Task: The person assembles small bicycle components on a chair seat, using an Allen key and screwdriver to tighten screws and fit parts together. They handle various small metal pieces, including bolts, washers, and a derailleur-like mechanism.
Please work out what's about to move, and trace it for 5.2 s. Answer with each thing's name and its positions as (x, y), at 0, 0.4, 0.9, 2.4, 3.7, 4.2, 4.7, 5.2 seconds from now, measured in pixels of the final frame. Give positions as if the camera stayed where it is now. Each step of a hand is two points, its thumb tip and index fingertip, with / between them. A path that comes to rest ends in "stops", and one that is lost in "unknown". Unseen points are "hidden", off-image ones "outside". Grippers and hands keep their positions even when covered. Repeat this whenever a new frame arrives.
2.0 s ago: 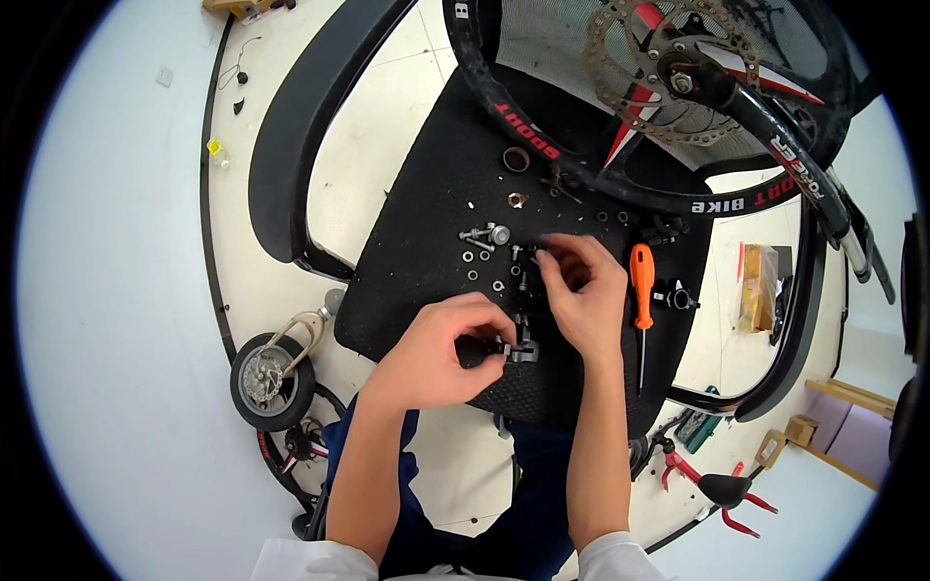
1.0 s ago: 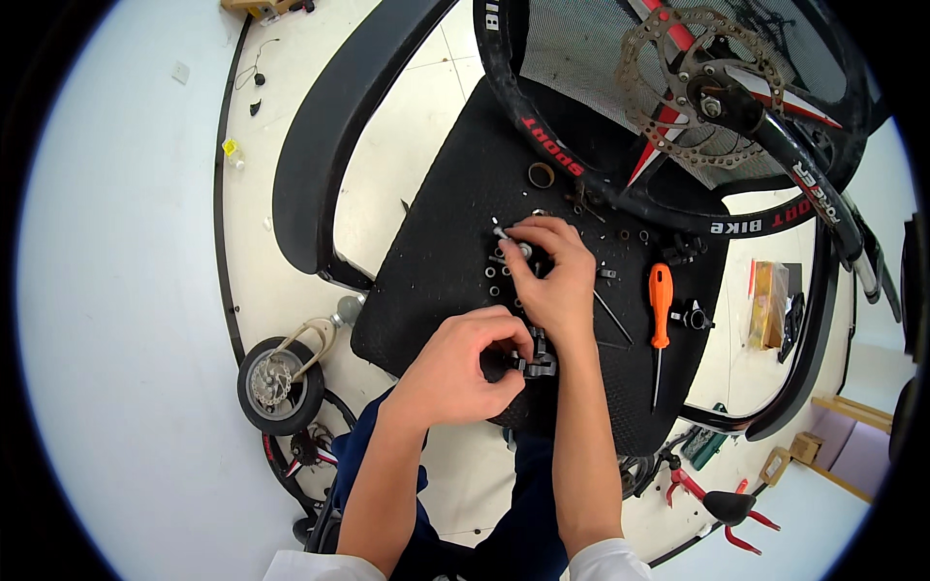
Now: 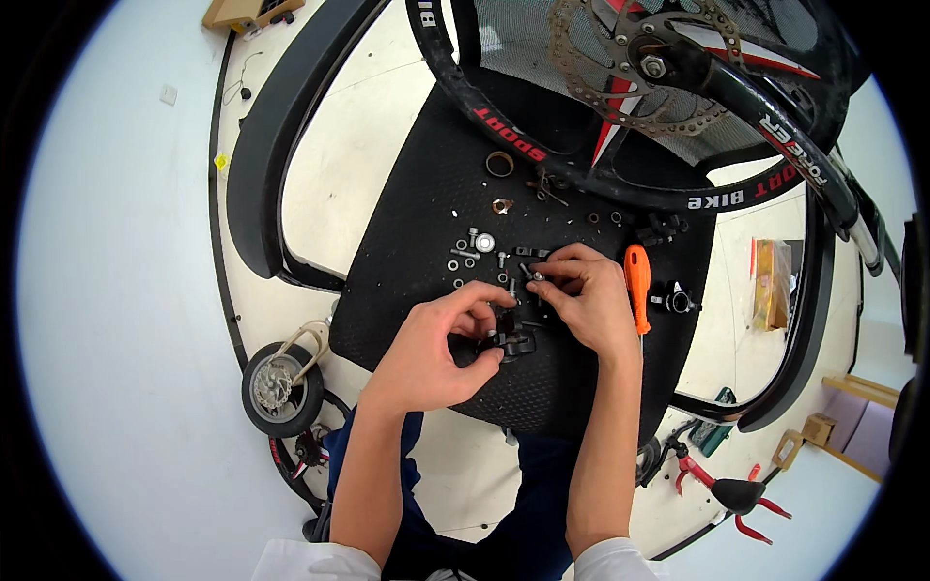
black brake caliper: (513, 338) (513, 341) (512, 339) (512, 330) (536, 306) stops
silver bolt with washers: (535, 276) (538, 278) (553, 268) (522, 316) hidden hidden hidden hidden
small metal washer: hidden hidden hidden hidden hidden (543, 198) (580, 291) (557, 302)
left hand: (495, 353)/(509, 308) (494, 359)/(512, 312) (493, 354)/(511, 309) (497, 330)/(516, 296) (548, 307)/(537, 291) (553, 315)/(545, 298) (544, 306)/(538, 294) (541, 308)/(532, 297)
right hand: (536, 286)/(537, 267) (539, 289)/(535, 270) (546, 277)/(546, 257) (529, 325)/(529, 308) (575, 258)/(572, 249) (547, 204)/(552, 199) (577, 302)/(585, 288) (557, 314)/(562, 297)

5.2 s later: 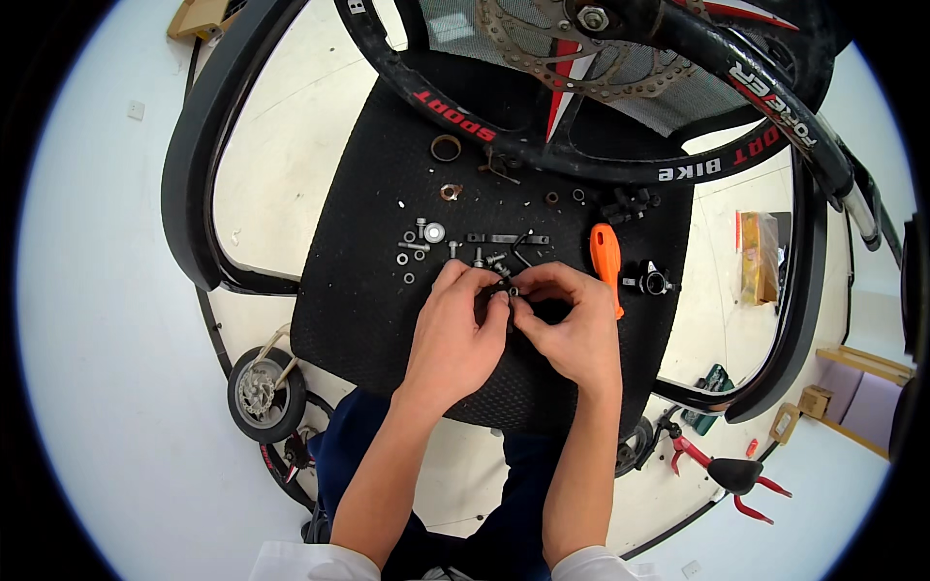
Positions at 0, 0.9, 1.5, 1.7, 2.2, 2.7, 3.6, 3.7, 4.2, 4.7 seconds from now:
black brake caliper: (497, 299) (499, 294) (501, 299) (502, 301) (503, 301) (492, 300) (446, 311) (445, 312) (450, 310) (458, 312)
left hand: (501, 298)/(492, 287) (496, 294)/(494, 285) (494, 291)/(494, 289) (493, 291)/(495, 289) (498, 298)/(493, 289) (500, 298)/(491, 284) (438, 274)/(449, 264) (435, 273)/(448, 260) (437, 275)/(449, 274) (447, 278)/(456, 275)
right hand: (518, 304)/(523, 285) (515, 299)/(519, 274) (516, 298)/(515, 272) (515, 300)/(517, 268) (517, 305)/(517, 267) (518, 313)/(522, 299) (478, 297)/(479, 275) (480, 295)/(482, 275) (487, 300)/(485, 282) (491, 299)/(490, 282)

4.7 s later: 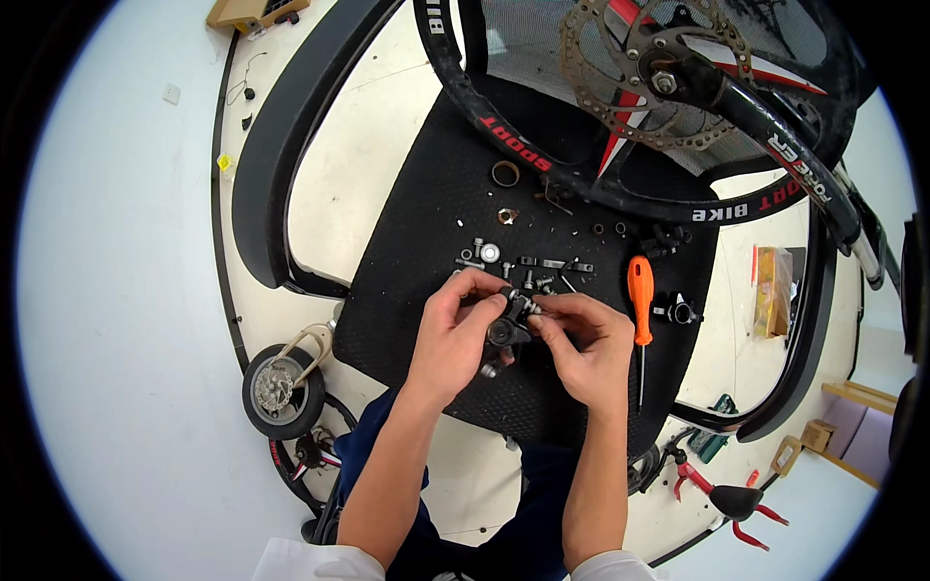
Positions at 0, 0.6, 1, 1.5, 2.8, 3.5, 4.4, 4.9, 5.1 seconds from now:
black brake caliper: (507, 328) (517, 331) (513, 327) (533, 326) (522, 321) (511, 324) (497, 320) (507, 328) (505, 328)
silver bolt with washers: (533, 308) (539, 297) (535, 297) (550, 293) (539, 302) (529, 312) (510, 305) (520, 305) (519, 301)
left hand: (500, 296)/(508, 294) (510, 298)/(514, 295) (504, 291)/(511, 292) (520, 295)/(523, 292) (508, 297)/(510, 292) (495, 322)/(493, 300) (485, 321)/(481, 301) (491, 316)/(489, 300) (491, 304)/(491, 290)
right hand: (538, 318)/(538, 303) (544, 301)/(544, 313) (545, 301)/(550, 301) (562, 292)/(559, 301) (544, 310)/(545, 303) (537, 321)/(537, 303) (519, 308)/(521, 302) (531, 310)/(531, 299) (530, 309)/(531, 297)

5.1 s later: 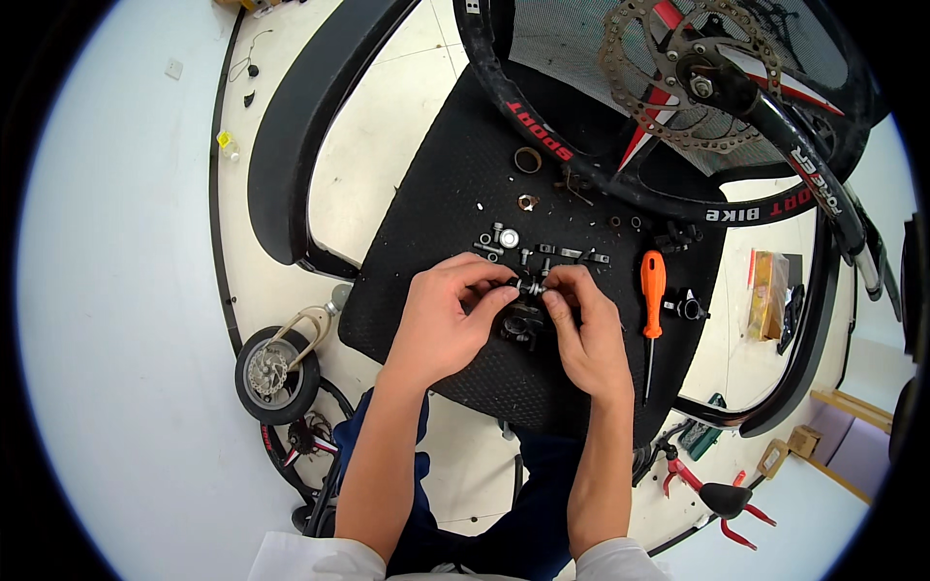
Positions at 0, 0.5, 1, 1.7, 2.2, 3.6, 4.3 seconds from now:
black brake caliper: (522, 315) (526, 317) (531, 318) (529, 317) (534, 319) (541, 361) (533, 330)
silver bolt with washers: (536, 289) (541, 294) (544, 299) (538, 299) (547, 303) (551, 380) (546, 331)
left hand: (509, 291)/(509, 277) (516, 299)/(515, 282) (517, 305)/(519, 290) (517, 311)/(517, 293) (517, 311)/(522, 295) (525, 394)/(530, 376) (516, 337)/(517, 316)
right hand: (547, 297)/(548, 286) (553, 300)/(556, 296) (554, 309)/(556, 293) (544, 295)/(547, 295) (549, 311)/(553, 296) (557, 393)/(561, 374) (549, 342)/(551, 321)

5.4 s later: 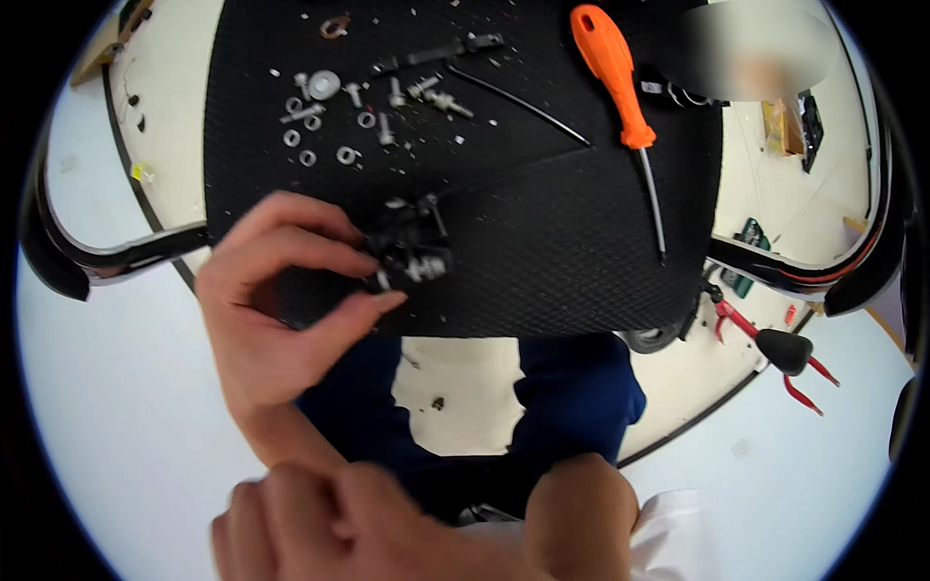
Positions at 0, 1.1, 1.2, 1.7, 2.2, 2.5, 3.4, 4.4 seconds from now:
black brake caliper: (405, 244) (390, 205) (393, 200) (396, 198) (397, 198) (398, 202) (401, 204) (393, 212)
silver bolt with washers: (426, 267) (385, 195) (389, 190) (397, 185) (387, 188) (401, 203) (387, 180) hidden
left hand: (371, 294)/(355, 259) (385, 227)/(360, 191) (385, 221)/(357, 187) (383, 216)/(358, 184) (385, 216)/(363, 183) (391, 229)/(365, 194) (387, 227)/(364, 195) (383, 225)/(358, 192)
right hand: (428, 508)/(399, 475) (420, 201)/(431, 190) (425, 198)/(428, 183) (427, 199)/(442, 174) (416, 192)/(427, 168) (423, 222)/(436, 192) (435, 220)/(428, 166) (460, 115)/(463, 95)

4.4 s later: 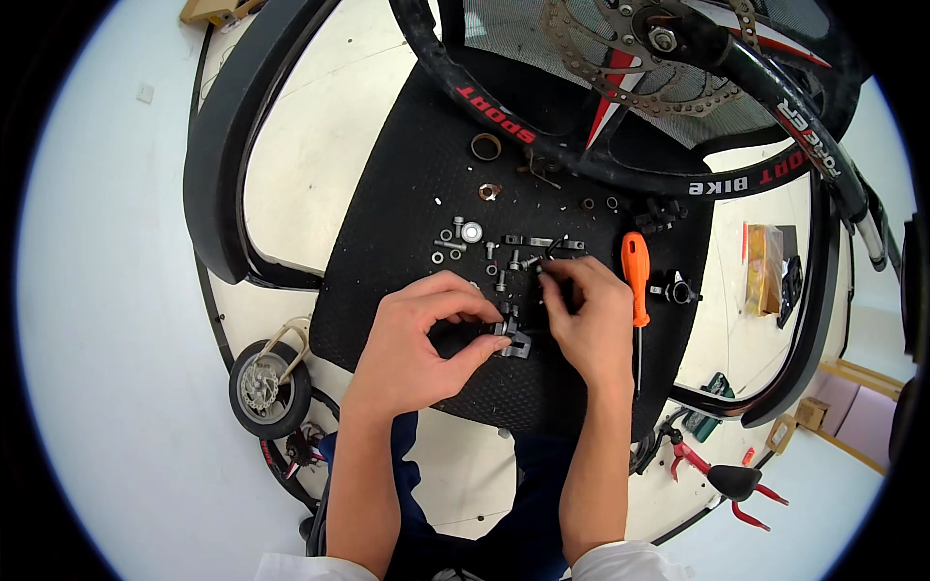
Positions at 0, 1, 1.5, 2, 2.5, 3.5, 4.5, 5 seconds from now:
black brake caliper: (510, 336) (508, 334) (508, 327) (518, 330) (512, 328) (514, 318) (508, 310) (516, 306)
silver bolt with washers: (541, 272) (539, 295) (523, 319) (531, 327) (526, 322) (530, 300) (524, 285) (531, 278)
left hand: (500, 341)/(494, 316) (491, 340)/(490, 314) (492, 332)/(491, 306) (506, 340)/(503, 312) (495, 335)/(498, 307) (503, 319)/(495, 296) (483, 291)/(491, 273) (489, 288)/(498, 270)
right hand: (547, 283)/(552, 271) (540, 308)/(544, 284) (534, 330)/(532, 309) (536, 336)/(536, 319) (533, 335)/(536, 317) (543, 303)/(532, 292) (537, 285)/(536, 283) (544, 277)/(543, 286)

